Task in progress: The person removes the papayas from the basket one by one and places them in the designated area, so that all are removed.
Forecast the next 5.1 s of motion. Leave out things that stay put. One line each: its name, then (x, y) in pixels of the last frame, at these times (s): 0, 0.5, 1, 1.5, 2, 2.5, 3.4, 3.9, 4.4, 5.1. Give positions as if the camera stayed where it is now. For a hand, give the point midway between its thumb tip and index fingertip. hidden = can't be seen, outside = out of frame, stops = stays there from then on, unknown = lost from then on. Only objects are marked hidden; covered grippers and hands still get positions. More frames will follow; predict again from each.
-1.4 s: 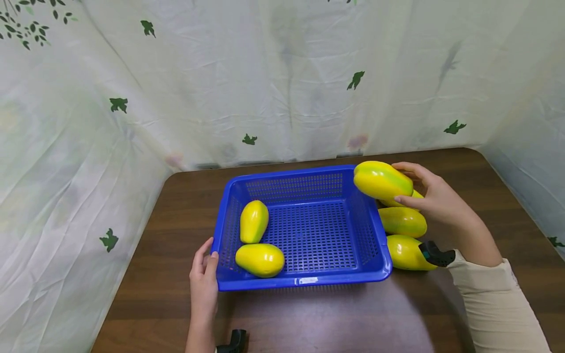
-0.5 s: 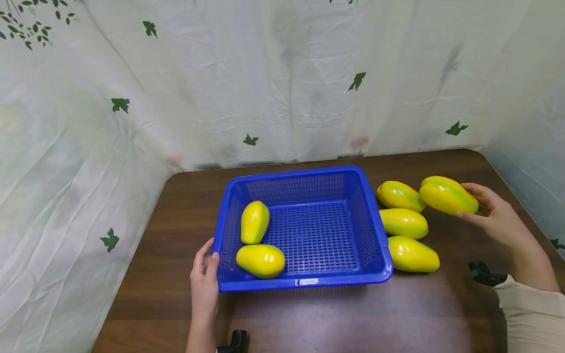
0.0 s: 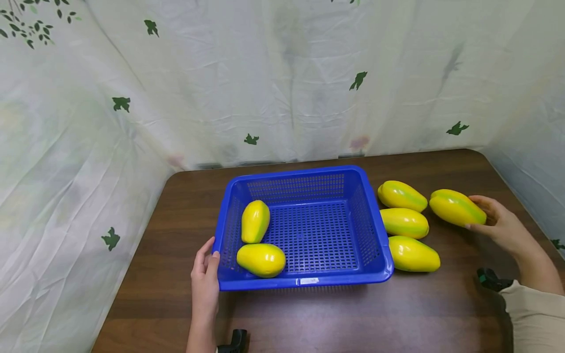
yellow-green papaya: (457, 209) (453, 210) (454, 206) (456, 199) stops
right hand: (457, 209) (454, 210) (452, 205) (445, 193) (409, 186) (354, 192) (276, 219) (261, 232) (257, 244) (257, 255)

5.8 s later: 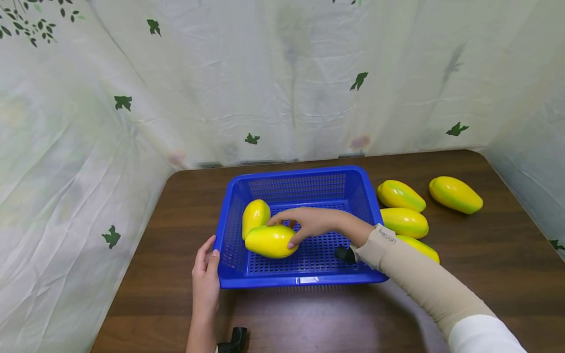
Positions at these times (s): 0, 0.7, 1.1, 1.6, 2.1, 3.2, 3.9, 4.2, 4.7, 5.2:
yellow-green papaya: (271, 241) (297, 218) (321, 211) (350, 204) (388, 200) (454, 222) stops
right hand: (269, 236) (298, 215) (323, 209) (353, 204) (391, 202) (457, 221) (453, 216) (449, 205) (426, 198) (397, 190)

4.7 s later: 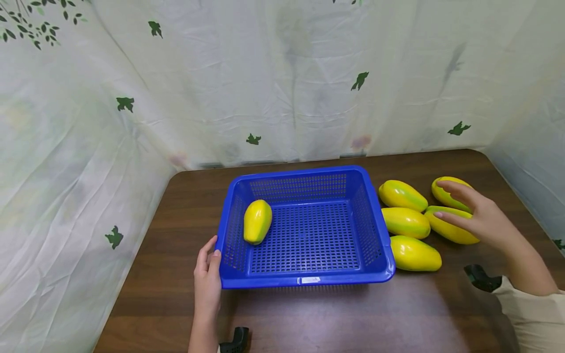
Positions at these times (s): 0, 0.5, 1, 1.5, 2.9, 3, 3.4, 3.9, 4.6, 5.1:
right hand: (427, 198) (399, 190) (351, 187) (317, 193) (265, 209) (263, 210) (255, 211) (250, 212) (251, 220) (256, 218)

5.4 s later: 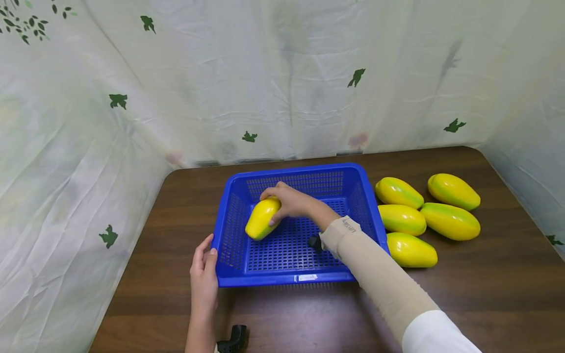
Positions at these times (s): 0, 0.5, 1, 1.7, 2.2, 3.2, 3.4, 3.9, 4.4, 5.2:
yellow-green papaya: (263, 219) (270, 213) (277, 205) (300, 191) (326, 185) (384, 197) (397, 203) (424, 220) (448, 233) (457, 247)
right hand: (257, 213) (264, 207) (272, 200) (297, 188) (325, 183) (387, 197) (399, 203) (426, 221) (452, 233) (461, 245)

